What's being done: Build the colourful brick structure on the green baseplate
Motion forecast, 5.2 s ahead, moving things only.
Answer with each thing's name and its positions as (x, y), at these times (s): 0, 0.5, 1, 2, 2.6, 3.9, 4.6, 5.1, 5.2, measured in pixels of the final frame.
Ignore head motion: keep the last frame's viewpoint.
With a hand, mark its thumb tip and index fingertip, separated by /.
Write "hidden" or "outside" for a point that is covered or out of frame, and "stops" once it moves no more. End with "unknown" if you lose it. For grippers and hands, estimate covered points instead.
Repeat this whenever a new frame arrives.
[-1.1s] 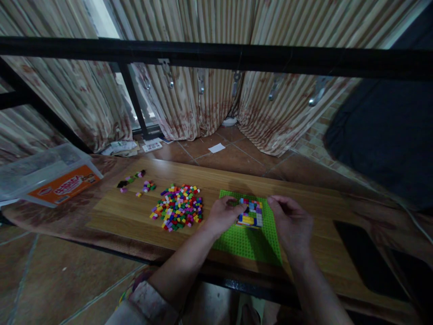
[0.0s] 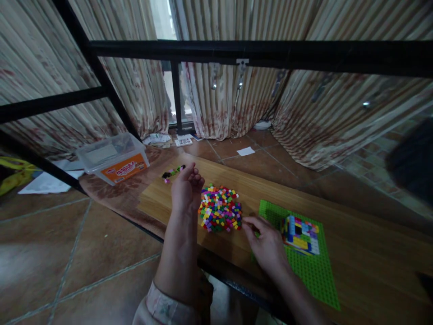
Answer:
lime green brick: hidden hidden (316, 226) (316, 228) (306, 225) (303, 228) (304, 231) stops
left hand: (195, 166)/(194, 167) (184, 164)/(183, 166) (245, 178)/(243, 178) (287, 220)/(287, 214) (291, 225)/(293, 220) (290, 226)/(292, 221) (245, 177)/(243, 178) (240, 182)/(240, 178) (241, 183)/(241, 180)
right hand: (245, 224)/(241, 222) (228, 199)/(227, 200) (313, 230)/(309, 222) (321, 233)/(313, 229) (315, 228)/(308, 228) (307, 218)/(299, 217) (284, 236)/(276, 230) (239, 229)/(236, 228) (238, 228)/(237, 228)

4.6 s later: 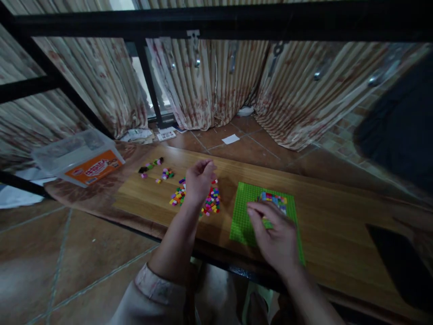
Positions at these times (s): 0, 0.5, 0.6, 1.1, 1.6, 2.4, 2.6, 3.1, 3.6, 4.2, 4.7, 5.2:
left hand: (215, 161)/(215, 162) (212, 166)/(213, 163) (212, 167)/(214, 165) (222, 171)/(223, 169) (243, 183)/(244, 182) (260, 203)/(265, 200) (260, 203)/(265, 201) (261, 203)/(266, 202) (260, 203)/(264, 200) (188, 156)/(189, 154) (142, 157)/(141, 154) (132, 158)/(131, 157)
right hand: (251, 211)/(244, 207) (218, 213)/(216, 212) (217, 211)/(216, 212) (239, 207)/(228, 199) (294, 205)/(291, 203) (283, 203)/(284, 201) (288, 201)/(288, 199) (286, 198)/(286, 197) (285, 199)/(285, 198) (238, 218)/(233, 213) (201, 204)/(197, 198) (192, 179)/(188, 177)

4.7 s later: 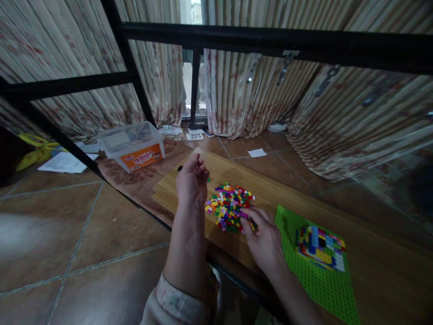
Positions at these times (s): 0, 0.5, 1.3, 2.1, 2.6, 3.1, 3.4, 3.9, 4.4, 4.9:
orange brick: hidden hidden (270, 211) (314, 227) (319, 231) (323, 230) (317, 227) (327, 229) (357, 239) (343, 247)
small yellow brick: hidden hidden (268, 206) (310, 225) (314, 230) (318, 229) (314, 228) (293, 212) hidden hidden
small yellow brick: hidden hidden (266, 202) (305, 221) (308, 226) (312, 226) (308, 224) (289, 211) hidden hidden
dark green brick: hidden hidden hidden (299, 217) (302, 223) (305, 223) (301, 222) (282, 210) hidden hidden
left hand: (199, 159)/(199, 156) (189, 158)/(189, 156) (271, 193)/(266, 202) (317, 234)/(319, 228) (326, 240)/(318, 233) (336, 240)/(325, 234) (329, 235)/(322, 233) (308, 220)/(296, 216) (265, 221)/(266, 225) (257, 220)/(260, 220)
right hand: (244, 220)/(239, 211) (229, 189)/(225, 185) (273, 206)/(267, 201) (314, 233)/(315, 224) (322, 236)/(316, 226) (322, 233)/(316, 225) (318, 232)/(312, 224) (337, 235)/(329, 222) (351, 240)/(353, 231) (345, 253)/(338, 246)

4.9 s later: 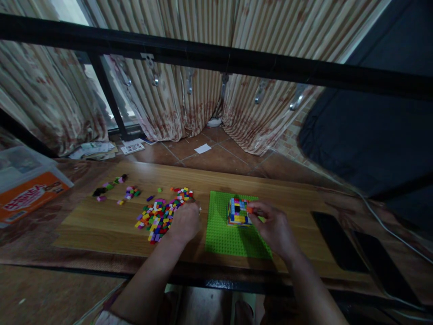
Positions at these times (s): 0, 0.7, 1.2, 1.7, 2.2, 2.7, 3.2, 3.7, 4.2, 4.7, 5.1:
small yellow brick: hidden hidden hidden hidden hidden hidden hidden hidden (199, 213) (223, 209) (226, 211)
small yellow brick: hidden hidden hidden hidden hidden hidden hidden hidden (196, 211) (219, 208) (222, 209)
dark green brick: hidden hidden hidden hidden hidden hidden hidden hidden (192, 208) (214, 206) (218, 208)
left hand: (193, 215)/(197, 214) (195, 210)/(197, 213) (196, 211)/(197, 213) (196, 211)/(198, 214) (197, 211)/(198, 214) (195, 211)/(197, 213) (196, 211)/(198, 214) (197, 212)/(199, 215) (193, 213)/(202, 207) (219, 213)/(222, 205) (225, 214)/(226, 213)
right hand: (249, 213)/(246, 210) (245, 211)/(241, 207) (245, 212)/(242, 208) (244, 212)/(242, 207) (251, 204)/(249, 197) (243, 205)/(242, 199) (241, 205)/(243, 198) (258, 196)/(251, 198) (261, 193)/(257, 194) (221, 215)/(221, 206) (224, 215)/(222, 215)

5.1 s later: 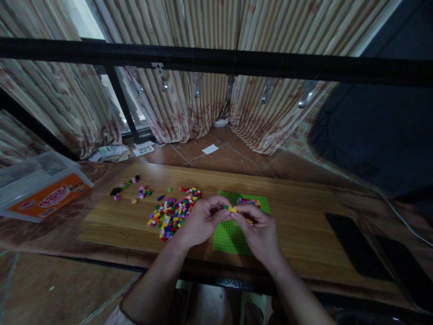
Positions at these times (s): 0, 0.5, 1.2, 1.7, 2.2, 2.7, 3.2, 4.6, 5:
small yellow brick: (234, 210) (263, 200) (264, 207) (255, 207) stops
small yellow brick: (230, 209) (223, 203) (225, 204) (223, 202) (221, 201) (225, 205) (236, 209) (248, 213) (277, 203)
left hand: (233, 213)/(233, 212) (227, 202)/(224, 200) (228, 204)/(227, 200) (226, 203)/(225, 199) (225, 203)/(223, 199) (228, 205)/(227, 202) (239, 211)/(239, 206) (252, 214)/(250, 217) (237, 201)/(233, 203)
right hand: (232, 214)/(230, 214) (265, 203)/(265, 197) (265, 209)/(264, 209) (257, 208)/(258, 206) (256, 210)/(258, 208) (255, 208)/(260, 202) (270, 202)/(271, 198) (247, 217)/(244, 212) (277, 205)/(278, 201)

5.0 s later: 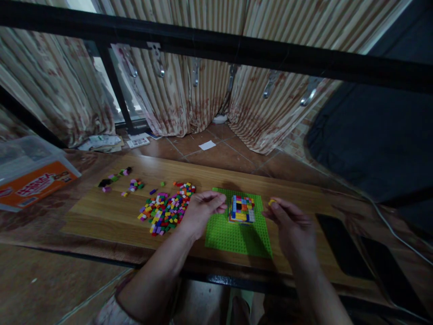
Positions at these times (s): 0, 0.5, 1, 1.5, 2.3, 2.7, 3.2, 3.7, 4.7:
small yellow brick: (271, 202) (260, 209) (251, 208) stops
left hand: (231, 198)/(227, 200) (226, 196)/(223, 199) (225, 196)/(222, 199) (224, 195)/(221, 198) (224, 197)/(221, 199) (221, 199)/(221, 197) (206, 195)/(206, 194) (177, 204)/(183, 206) unknown
right hand: (271, 205)/(272, 201) (260, 212)/(261, 211) (250, 213)/(252, 209) (250, 211)/(253, 208) (249, 204)/(247, 201) (248, 204)/(247, 200) (274, 197)/(268, 196) (197, 227)/(193, 223) (202, 220)/(193, 214)

